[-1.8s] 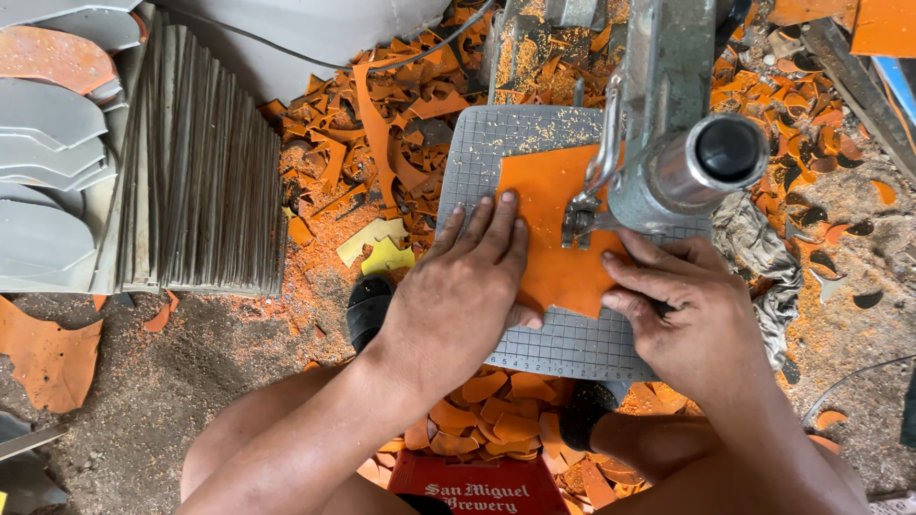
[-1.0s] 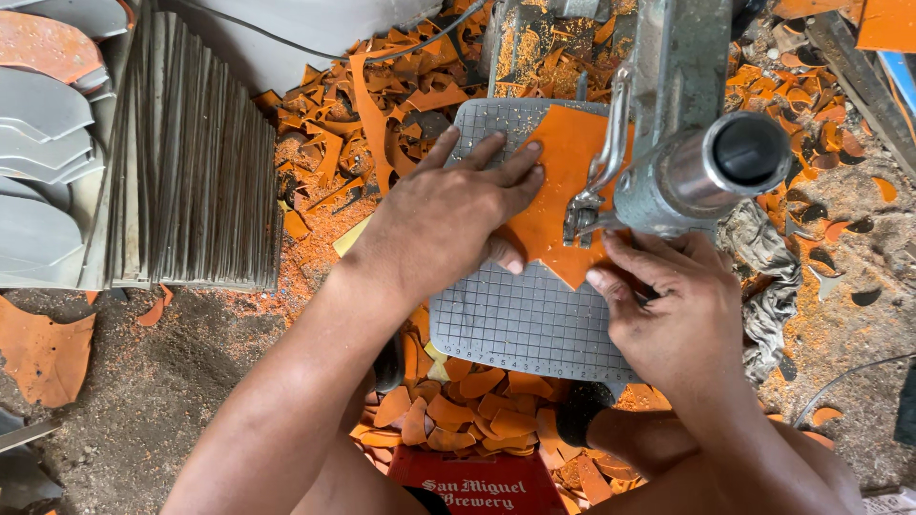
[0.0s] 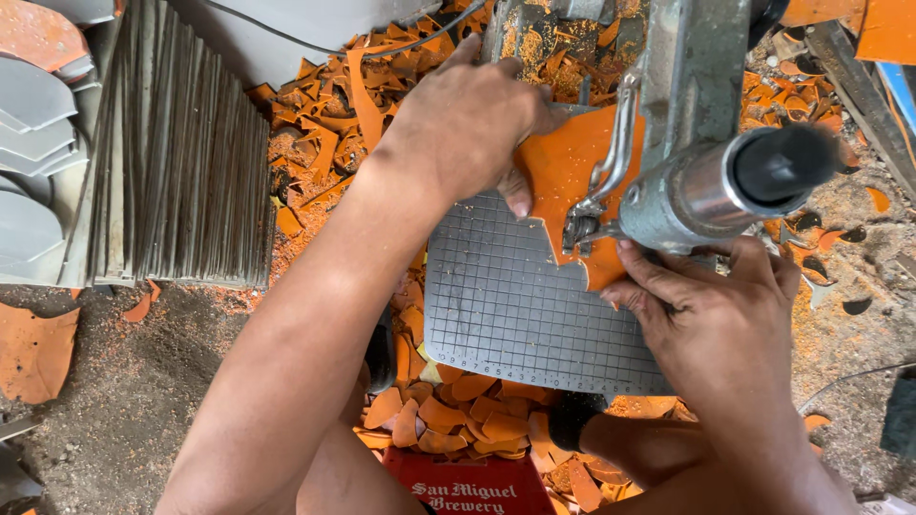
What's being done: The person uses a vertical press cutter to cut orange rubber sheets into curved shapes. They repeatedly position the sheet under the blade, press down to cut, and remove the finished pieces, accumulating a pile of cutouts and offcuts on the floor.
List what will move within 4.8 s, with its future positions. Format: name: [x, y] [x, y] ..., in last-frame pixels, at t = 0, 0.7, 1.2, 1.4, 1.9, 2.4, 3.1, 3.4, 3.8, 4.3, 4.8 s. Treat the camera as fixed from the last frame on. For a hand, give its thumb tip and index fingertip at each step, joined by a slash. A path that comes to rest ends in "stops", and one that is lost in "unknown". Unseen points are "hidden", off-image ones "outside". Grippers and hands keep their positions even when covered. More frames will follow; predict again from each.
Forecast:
orange rubber sheet: [575, 179] [592, 190] [581, 157] [555, 136] [470, 246] [461, 233] [465, 246] [477, 229] [476, 217] [483, 211] [493, 200]
curved orange rubber cutout: hidden hidden hidden [623, 258] [586, 307] [621, 277] [595, 275] [591, 273] [594, 271] [595, 269] [600, 264]
left hand: [512, 209]/[555, 124] [543, 165]/[561, 99] [506, 157]/[559, 137] [478, 197]/[502, 152] [475, 362]/[452, 345] [470, 373]/[454, 312] [539, 396]/[508, 320] [533, 338]/[506, 274] [551, 326]/[513, 227] [564, 319]/[516, 217] [569, 309]/[529, 209]
right hand: [620, 296]/[623, 253] [573, 298]/[615, 253] [603, 320]/[628, 271] [595, 317]/[614, 239] [617, 365]/[615, 321] [634, 313]/[647, 259] [596, 309]/[617, 252] [591, 304]/[614, 248] [598, 306]/[622, 251] [600, 294]/[627, 245] [602, 284]/[630, 261]

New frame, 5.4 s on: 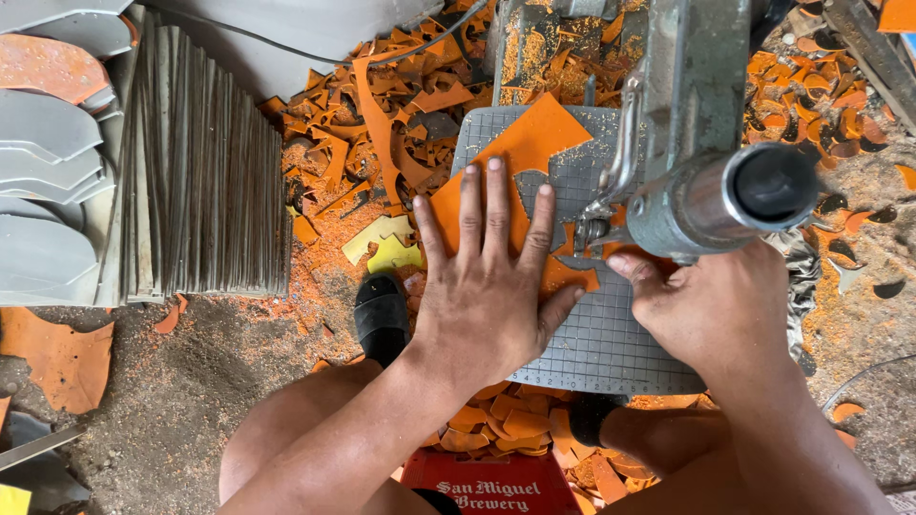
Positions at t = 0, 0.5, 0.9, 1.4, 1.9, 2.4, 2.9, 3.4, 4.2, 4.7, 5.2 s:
orange rubber sheet: [508, 186] [514, 163] [514, 251] [528, 225] [546, 196] [553, 188] [533, 186] [521, 188] [497, 202] [497, 208] [538, 333]
curved orange rubber cutout: [608, 240] [617, 206] [605, 436] hidden hidden hidden hidden hidden hidden hidden hidden
left hand: [581, 287]/[541, 185] [581, 259]/[543, 149] [527, 396]/[513, 255] [494, 352]/[531, 259] [492, 291]/[535, 229] [491, 276]/[523, 215] [503, 305]/[528, 231] [530, 328]/[535, 248] [564, 330]/[554, 247] [572, 320]/[558, 238] [556, 435]/[541, 308]
right hand: [618, 262]/[649, 248] [647, 217]/[670, 203] [613, 388]/[628, 334] [605, 323]/[611, 300] [597, 302]/[613, 275] [594, 294]/[613, 272] [616, 274]/[621, 247] [620, 254]/[652, 222] [632, 221]/[649, 207] [625, 216]/[648, 205] [576, 400]/[585, 334]

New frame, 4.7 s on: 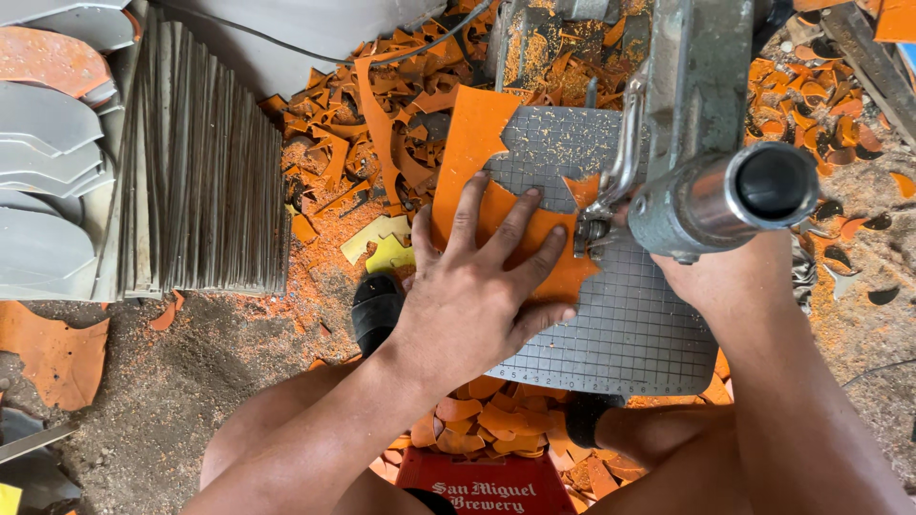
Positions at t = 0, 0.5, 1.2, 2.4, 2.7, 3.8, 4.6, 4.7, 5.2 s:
orange rubber sheet: [498, 207] [538, 332] [555, 319] [551, 306] [556, 302] [564, 280] [564, 258] [564, 257] [566, 248]
left hand: [571, 320]/[558, 238] [555, 434]/[541, 308] [482, 388]/[507, 331] [496, 373]/[515, 314] [501, 362]/[519, 308] [523, 344]/[539, 283] [552, 331]/[553, 266] [554, 328]/[554, 263] [565, 322]/[557, 251]
right hand: [624, 218]/[647, 207] [574, 400]/[584, 334] [601, 372]/[618, 310] [593, 351]/[618, 277] [602, 340]/[618, 270] [610, 298]/[621, 247] [645, 240]/[635, 237] [661, 223]/[638, 213] [667, 218]/[688, 189]

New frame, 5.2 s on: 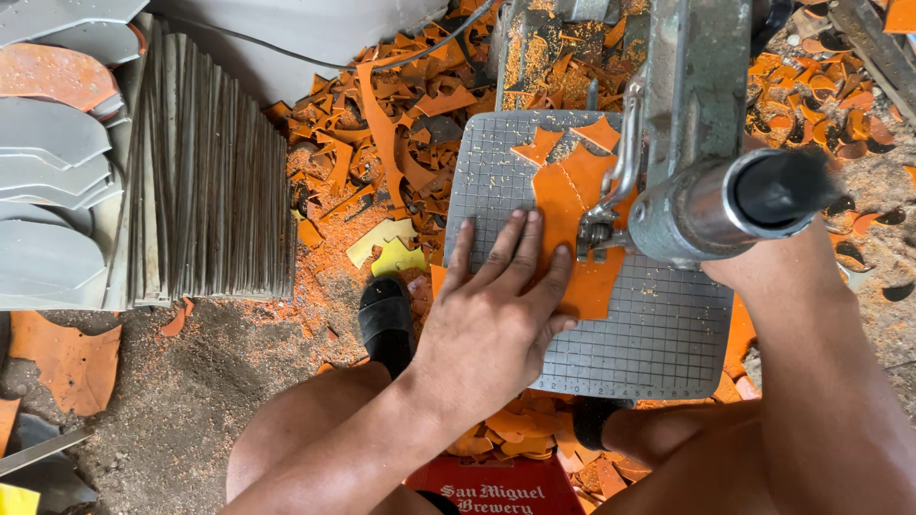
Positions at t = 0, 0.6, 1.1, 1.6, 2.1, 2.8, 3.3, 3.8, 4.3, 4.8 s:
orange rubber sheet: [570, 250] [561, 255] [563, 249] [558, 240] [556, 237] [571, 259] [568, 256] [564, 250] [565, 238] [558, 221]
left hand: [569, 325]/[561, 254] [501, 336]/[506, 280] [545, 335]/[533, 294] [566, 346]/[543, 294] [595, 353]/[559, 291] [525, 288]/[536, 218] [542, 289]/[534, 230] [546, 291]/[534, 227] [549, 280]/[533, 220] [544, 267]/[532, 207]
right hand: [672, 218]/[694, 189] [588, 322]/[618, 249] [612, 299]/[645, 252] [638, 267]/[632, 232] [653, 241]/[675, 215] [543, 417]/[564, 365] [603, 336]/[628, 279] [606, 326]/[635, 252] [612, 313]/[633, 236] [614, 300]/[625, 241]

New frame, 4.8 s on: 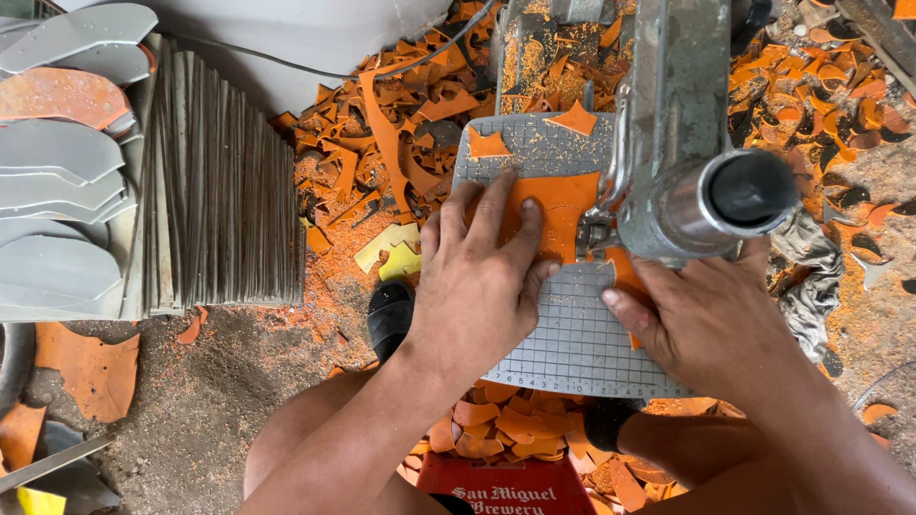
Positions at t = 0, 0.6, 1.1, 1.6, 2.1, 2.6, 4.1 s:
orange rubber sheet: [558, 222] [555, 136] [627, 339] [578, 311] [570, 281] [565, 277] [544, 171]
left hand: [546, 268]/[532, 209] [554, 218]/[548, 168] [559, 406]/[546, 350] [497, 329]/[534, 303] [544, 326]/[550, 296] [553, 323]/[548, 293] [535, 229]/[527, 167]
right hand: [617, 299]/[627, 240] [627, 250]/[633, 215] [689, 343]/[692, 300] [653, 321]/[624, 263] [647, 271]/[638, 243] [638, 251]/[643, 215] [610, 263]/[635, 233]

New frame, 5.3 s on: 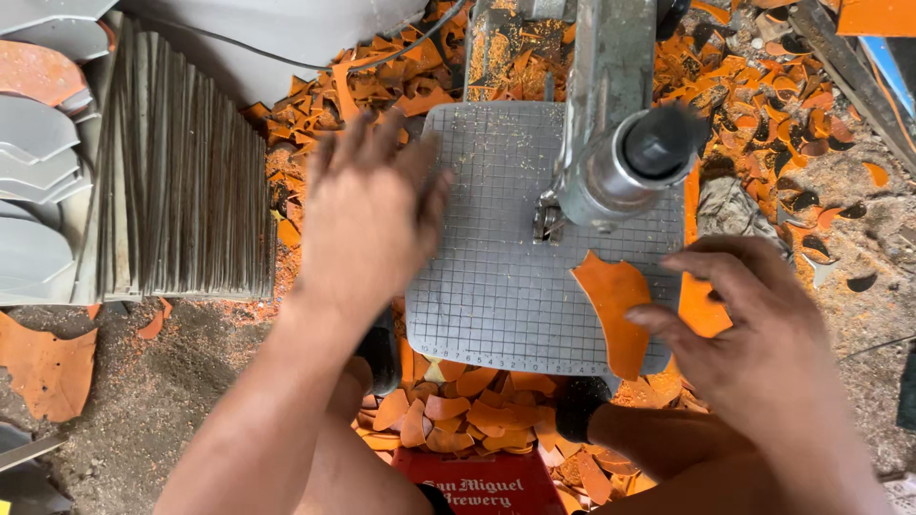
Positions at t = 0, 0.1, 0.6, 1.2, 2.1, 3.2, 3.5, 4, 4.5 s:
curved orange rubber cutout: [615, 308] [610, 300] [576, 263] [568, 255] [564, 247] [569, 226] [569, 223] [590, 231] [609, 238]
small squarish orange scrap: hidden hidden hidden hidden hidden hidden hidden [538, 140] [283, 71]
left hand: [435, 181]/[427, 144] [471, 251]/[469, 221] [540, 351]/[528, 275] [536, 336]/[522, 262] [531, 312]/[526, 254] [527, 288]/[525, 237] [526, 280]/[525, 229] [480, 170]/[492, 107] [429, 117]/[353, 42]
right hand: [631, 314]/[670, 258] [588, 353]/[627, 283] [597, 306]/[585, 276] [580, 290]/[579, 262] [601, 267]/[588, 250] [592, 250]/[589, 202] [592, 248]/[596, 206] [617, 200]/[656, 157] [637, 248]/[623, 234]

